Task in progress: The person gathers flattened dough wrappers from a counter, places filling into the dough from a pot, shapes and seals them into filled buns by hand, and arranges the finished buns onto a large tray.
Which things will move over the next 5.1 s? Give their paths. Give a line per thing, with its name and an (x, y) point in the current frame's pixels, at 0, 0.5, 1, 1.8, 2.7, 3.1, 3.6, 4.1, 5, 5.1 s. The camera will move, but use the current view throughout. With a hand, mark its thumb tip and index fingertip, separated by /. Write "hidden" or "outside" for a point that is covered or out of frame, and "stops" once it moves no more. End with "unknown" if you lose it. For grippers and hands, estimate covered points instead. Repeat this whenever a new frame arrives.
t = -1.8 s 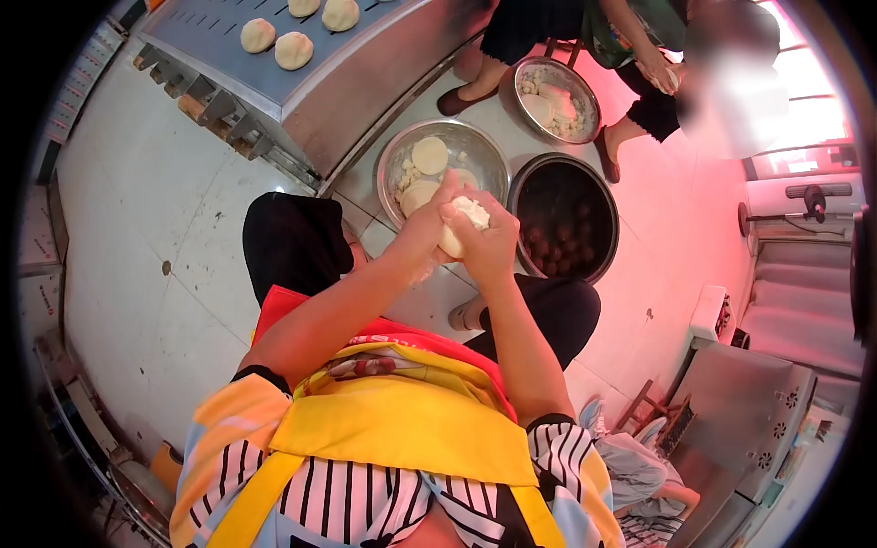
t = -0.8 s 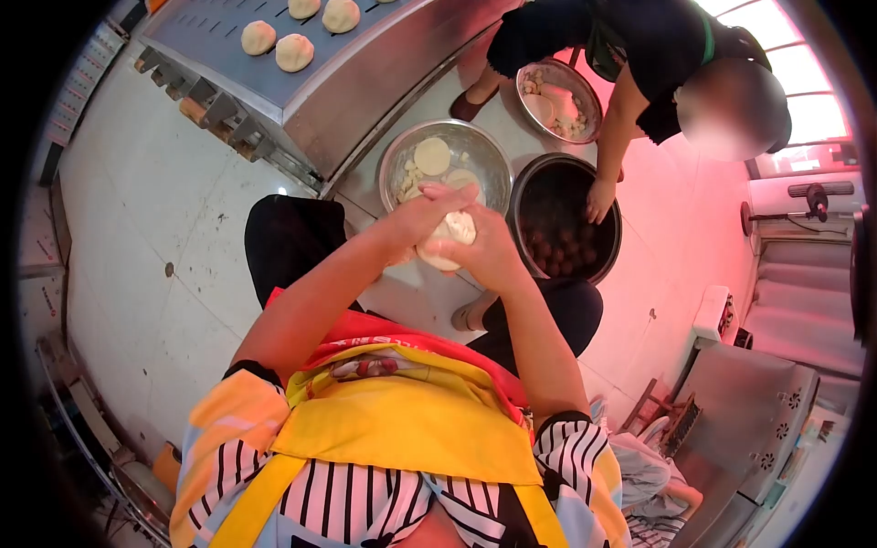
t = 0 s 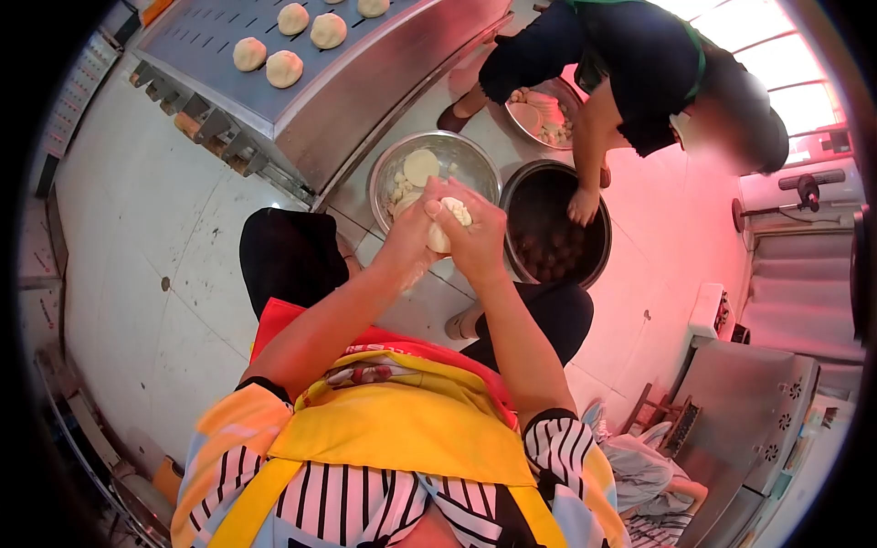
white filled dough bun: (447, 223) (442, 228) (447, 218) (439, 220) (436, 222) (431, 225) (420, 217) (415, 208) (413, 194) (416, 192)
left hand: (428, 179)/(458, 192) (447, 196)/(459, 204) (433, 181)/(453, 182) (428, 187)/(444, 189) (428, 186)/(443, 193) (415, 180)/(440, 196) (422, 183)/(438, 195) (403, 188)/(431, 182) (376, 154)/(428, 166) (373, 151)/(428, 166)
right hand: (427, 212)/(437, 186) (432, 212)/(431, 198) (432, 198)/(430, 182) (427, 211)/(423, 188) (423, 204)/(417, 188) (412, 213)/(422, 175) (433, 219)/(443, 210) (445, 196)/(445, 183) (428, 192)/(431, 142) (416, 212)/(419, 158)

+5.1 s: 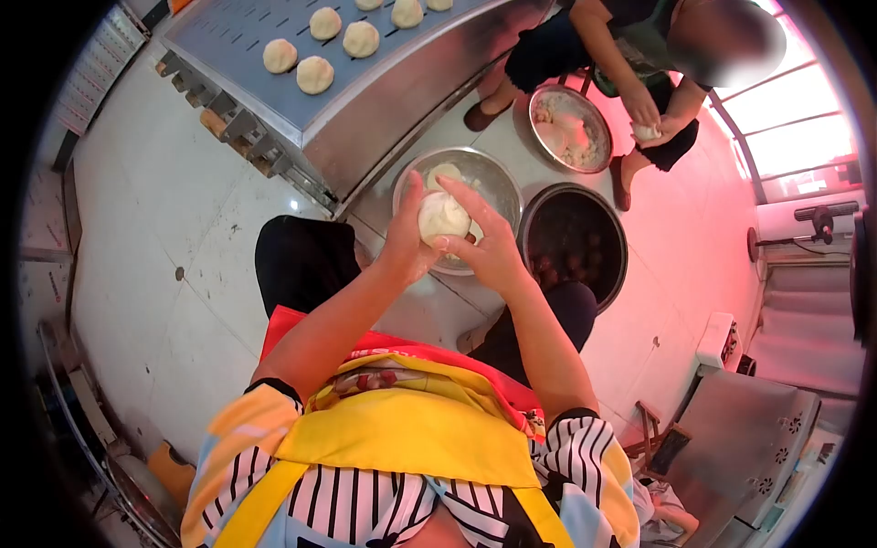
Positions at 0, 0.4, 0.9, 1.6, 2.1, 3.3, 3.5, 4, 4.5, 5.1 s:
white filled dough bun: (444, 219) (411, 248) (448, 267) (465, 252) (446, 254) (438, 258) (430, 254) (423, 253) (413, 248) (394, 247)
left hand: (403, 175)/(456, 192) (366, 201)/(417, 215) (396, 209)/(460, 226) (440, 202)/(483, 238) (416, 202)/(469, 229) (413, 204)/(462, 229) (403, 205)/(456, 226) (398, 194)/(452, 214) (388, 194)/(437, 216) (364, 192)/(421, 205)
right hand: (443, 240)/(449, 187) (438, 256)/(439, 240) (423, 307)/(453, 225) (435, 275)/(451, 218) (417, 279)/(441, 222) (411, 270)/(432, 222) (400, 273)/(425, 216) (398, 271)/(417, 215) (387, 268)/(404, 210) (392, 274)/(383, 220)

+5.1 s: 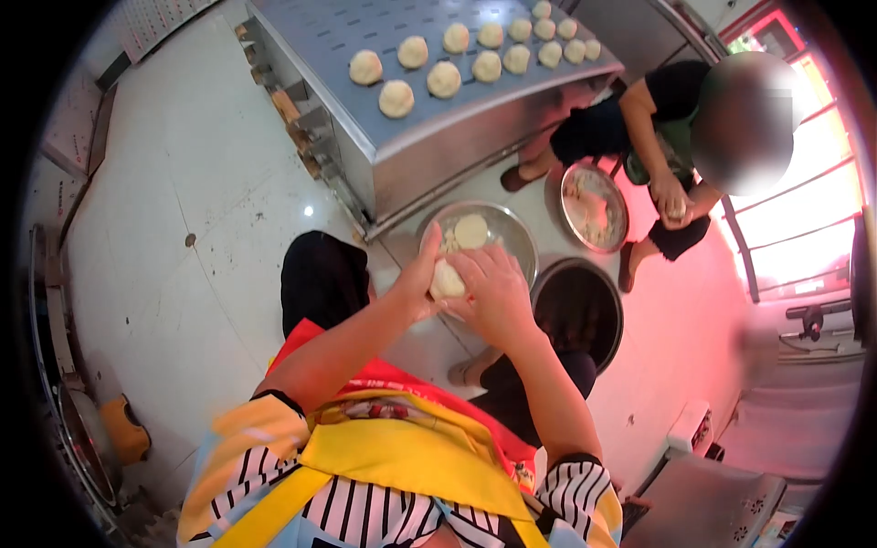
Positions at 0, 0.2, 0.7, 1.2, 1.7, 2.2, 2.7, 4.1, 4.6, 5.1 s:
white filled dough bun: (449, 279) (455, 262) (410, 137) (338, 35) (333, 46) (331, 48) (333, 48) hidden (339, 42) (339, 42)
left hand: (432, 223)/(476, 249) (435, 215)/(477, 239) (370, 140)/(410, 144) (418, 250)/(418, 236) (411, 235)/(410, 223) (403, 232)/(405, 218) (411, 224)/(407, 215) (435, 256)/(439, 237) (463, 207)/(464, 193) (467, 227)/(468, 212)
right hand: (444, 302)/(453, 253) (457, 286)/(457, 241) (416, 152)/(413, 115) (334, 39)/(337, 30) (339, 49)/(329, 40) (336, 56)/(326, 45) (332, 54)/(330, 42) (516, 247)/(522, 244) (487, 271)/(499, 265) (490, 270)/(502, 264)

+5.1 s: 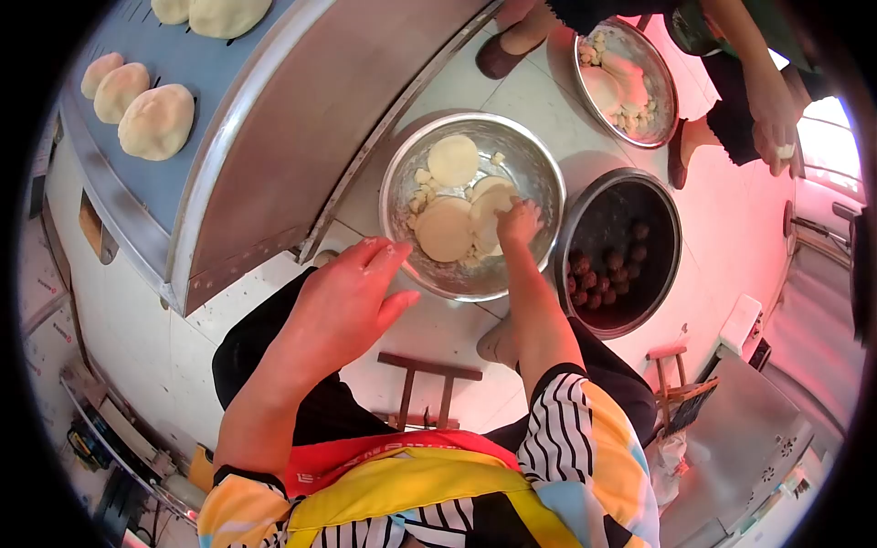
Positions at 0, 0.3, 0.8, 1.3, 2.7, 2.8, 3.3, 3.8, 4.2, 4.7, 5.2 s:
round white dough wrapper: (492, 215) (489, 222) (526, 242) (476, 233) (474, 457) (476, 470) (487, 471) (480, 464) (482, 453) (481, 439) (477, 423)
dark brown filling ball: hidden hidden hidden hidden (480, 511) (471, 516) (493, 505) (491, 499) (491, 488) (490, 473) (484, 455)
left hand: (408, 297)/(404, 250) (430, 298)/(426, 251) (533, 187)/(613, 213) (478, 185)/(513, 193) (479, 522)/(505, 480) (474, 533)/(495, 494) (499, 530)/(519, 489) (499, 519)/(510, 472) (498, 504)/(510, 459) (492, 483)/(504, 444) (488, 457)/(498, 420)
right hand: (495, 214)/(510, 200) (498, 223)/(502, 211) (569, 268)/(583, 233) (583, 272)/(590, 254) (497, 522)/(527, 514) (563, 501)/(585, 465) (539, 493)/(543, 486) (520, 496)/(528, 487) (520, 488)/(526, 478) (514, 473)/(522, 463) (509, 455)/(514, 447)

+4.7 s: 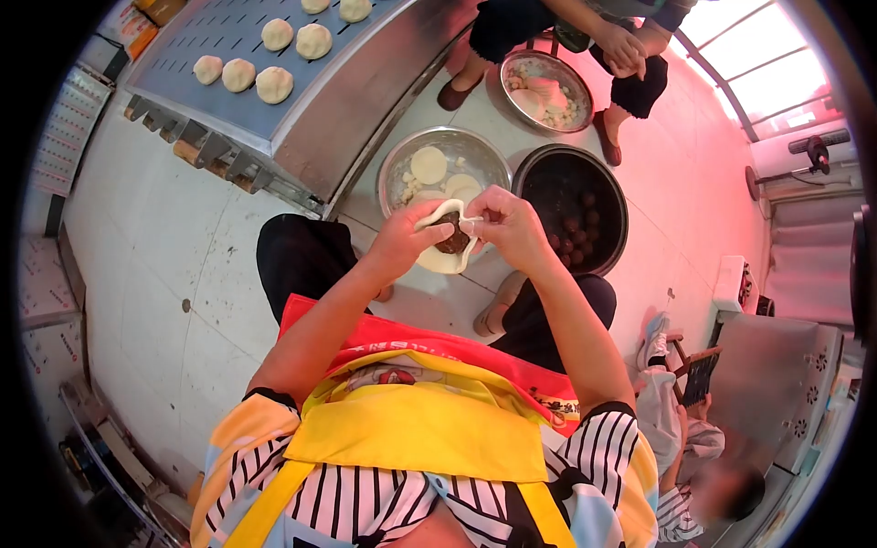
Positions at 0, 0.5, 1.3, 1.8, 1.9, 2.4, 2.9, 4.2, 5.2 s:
dark brown filling ball: (451, 233) (449, 242) (444, 239) (442, 240) (442, 242) (439, 219) (446, 228) (453, 228) hidden
left hand: (450, 229)/(455, 208) (450, 231)/(453, 213) (443, 229)/(455, 218) (444, 230)/(453, 220) (447, 232)/(454, 223) (438, 212)/(443, 201) (448, 221)/(457, 211) (434, 191)/(465, 213) (439, 200)/(462, 224)
right hand: (466, 223)/(471, 218) (465, 231)/(468, 227) (464, 232)/(466, 227) (451, 235)/(454, 232) (452, 236)/(456, 233) (456, 231)/(467, 218) (460, 235)/(464, 225) (462, 234)/(464, 228) (450, 248)/(452, 245)

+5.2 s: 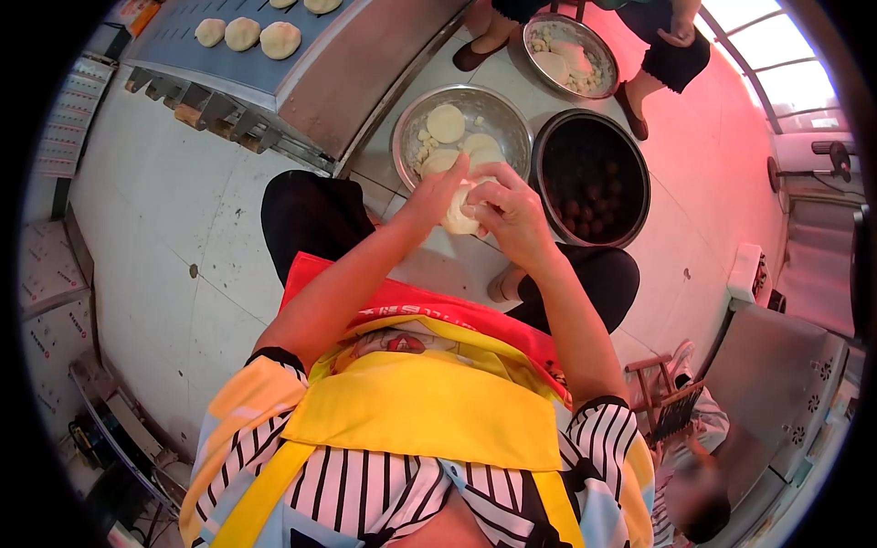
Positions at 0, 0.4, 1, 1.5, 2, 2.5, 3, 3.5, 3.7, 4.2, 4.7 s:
round white dough wrapper: (465, 207) (461, 199) (475, 205) (478, 198) (479, 192) (476, 199) (473, 208) (481, 198) (478, 205) (483, 199) (484, 194)
left hand: (459, 156)/(484, 184) (463, 142)/(481, 177) (476, 157)/(499, 178) (470, 142)/(498, 170) (461, 136)/(494, 152) (470, 144)/(500, 175) (485, 161)/(506, 187) (462, 150)/(488, 158) (473, 157)/(497, 178) (473, 160)/(495, 165) (471, 151)/(491, 161)
right hand: (471, 209)/(473, 206) (462, 202)/(468, 180) (451, 209)/(472, 166) (462, 183)/(466, 160) (453, 183)/(463, 150) (455, 193)/(459, 164) (460, 192)/(456, 167) (462, 179)/(458, 164) (465, 185)/(455, 175) (470, 180)/(464, 169) (467, 176)/(466, 163)

